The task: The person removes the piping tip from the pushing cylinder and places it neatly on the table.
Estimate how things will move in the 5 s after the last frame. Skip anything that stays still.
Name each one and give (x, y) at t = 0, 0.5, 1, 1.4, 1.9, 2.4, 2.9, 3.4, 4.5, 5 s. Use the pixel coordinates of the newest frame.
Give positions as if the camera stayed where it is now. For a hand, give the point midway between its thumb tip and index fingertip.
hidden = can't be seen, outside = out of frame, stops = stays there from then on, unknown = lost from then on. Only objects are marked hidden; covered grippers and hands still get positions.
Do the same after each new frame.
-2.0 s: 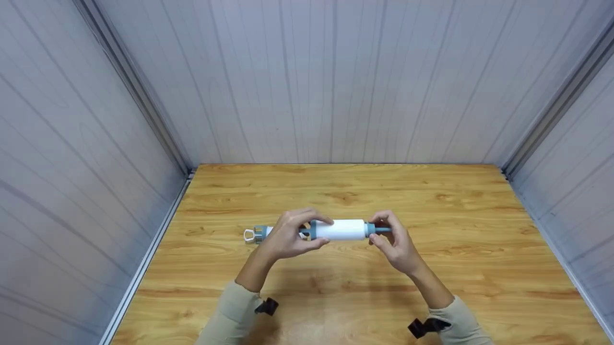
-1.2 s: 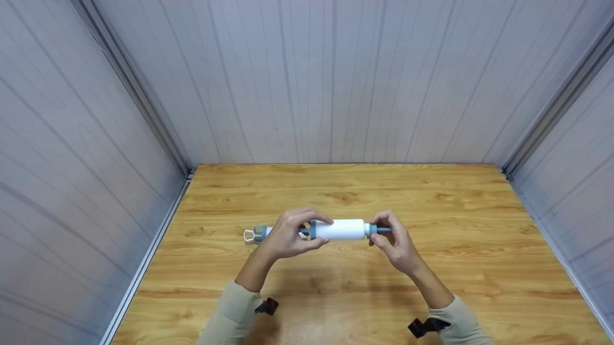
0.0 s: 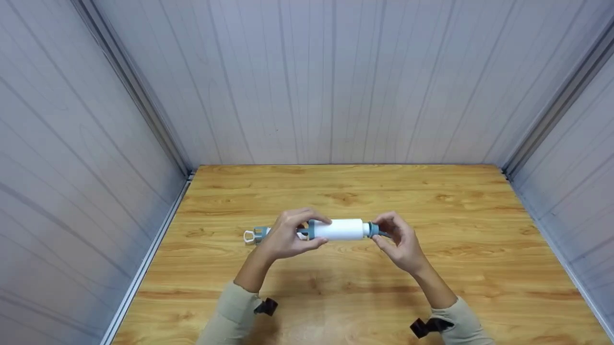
white and blue pushing cylinder: (330, 230) (320, 228) (307, 227) (295, 226) (288, 228) (282, 236) (281, 246) (282, 255) (278, 260) (278, 259)
left hand: (326, 230) (316, 229) (303, 229) (291, 226) (284, 230) (277, 238) (276, 247) (277, 256) stops

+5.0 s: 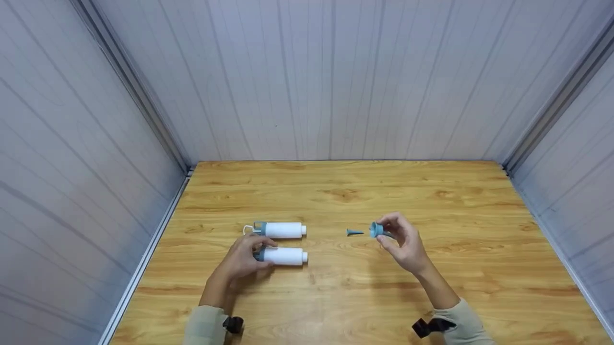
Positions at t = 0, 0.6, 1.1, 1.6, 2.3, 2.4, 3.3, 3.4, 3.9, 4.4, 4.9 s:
white and blue pushing cylinder: (277, 256) (277, 259) (276, 264) (276, 271) stops
blue screw ring: (376, 230) (375, 232) (373, 233) (372, 233) (368, 231) (367, 231) (354, 228) stops
long blue piping tip: (386, 234) (385, 235) (384, 237) (383, 236) (377, 234) (376, 234) (363, 232) stops
left hand: (272, 254) (270, 254) (271, 248) (278, 239) (297, 225) (300, 225) (328, 223) (331, 223) (343, 225) stops
right hand: (375, 229) (374, 230) (372, 233) (368, 233) (364, 231) (363, 231) (351, 227) stops

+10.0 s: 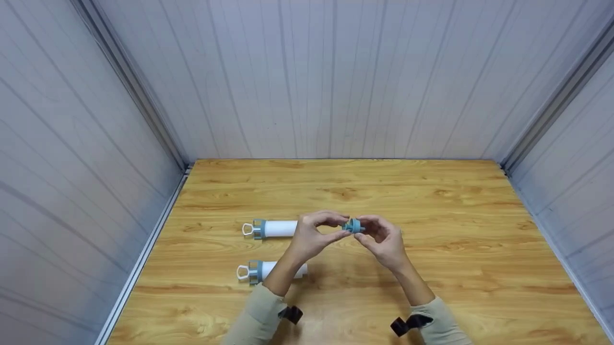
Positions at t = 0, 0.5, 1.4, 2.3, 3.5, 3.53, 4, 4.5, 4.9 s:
blue screw ring: (356, 225) (355, 225) (367, 225) (392, 231) (402, 250) (402, 251) (403, 261) stops
long blue piping tip: (355, 228) (354, 228) (352, 228) (363, 228) (363, 255) (363, 255) (360, 262) stops
left hand: (346, 225) (344, 226) (341, 226) (354, 227) (353, 253) (353, 254) (351, 259) stops
right hand: (354, 226) (354, 225) (364, 225) (391, 232) (400, 250) (400, 251) (401, 259) stops

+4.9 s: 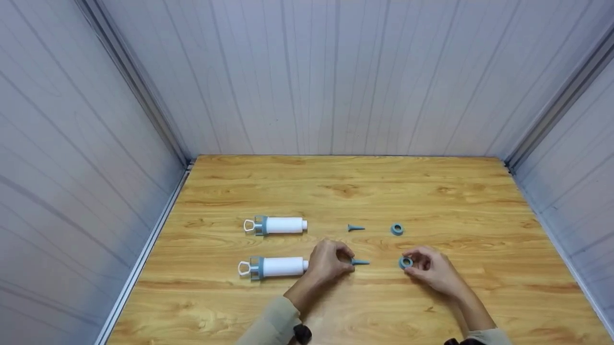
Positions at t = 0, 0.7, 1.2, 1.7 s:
left hand: (351, 261) (353, 257) (345, 242) (322, 234)
right hand: (401, 260) (403, 254) (412, 241) (427, 239)

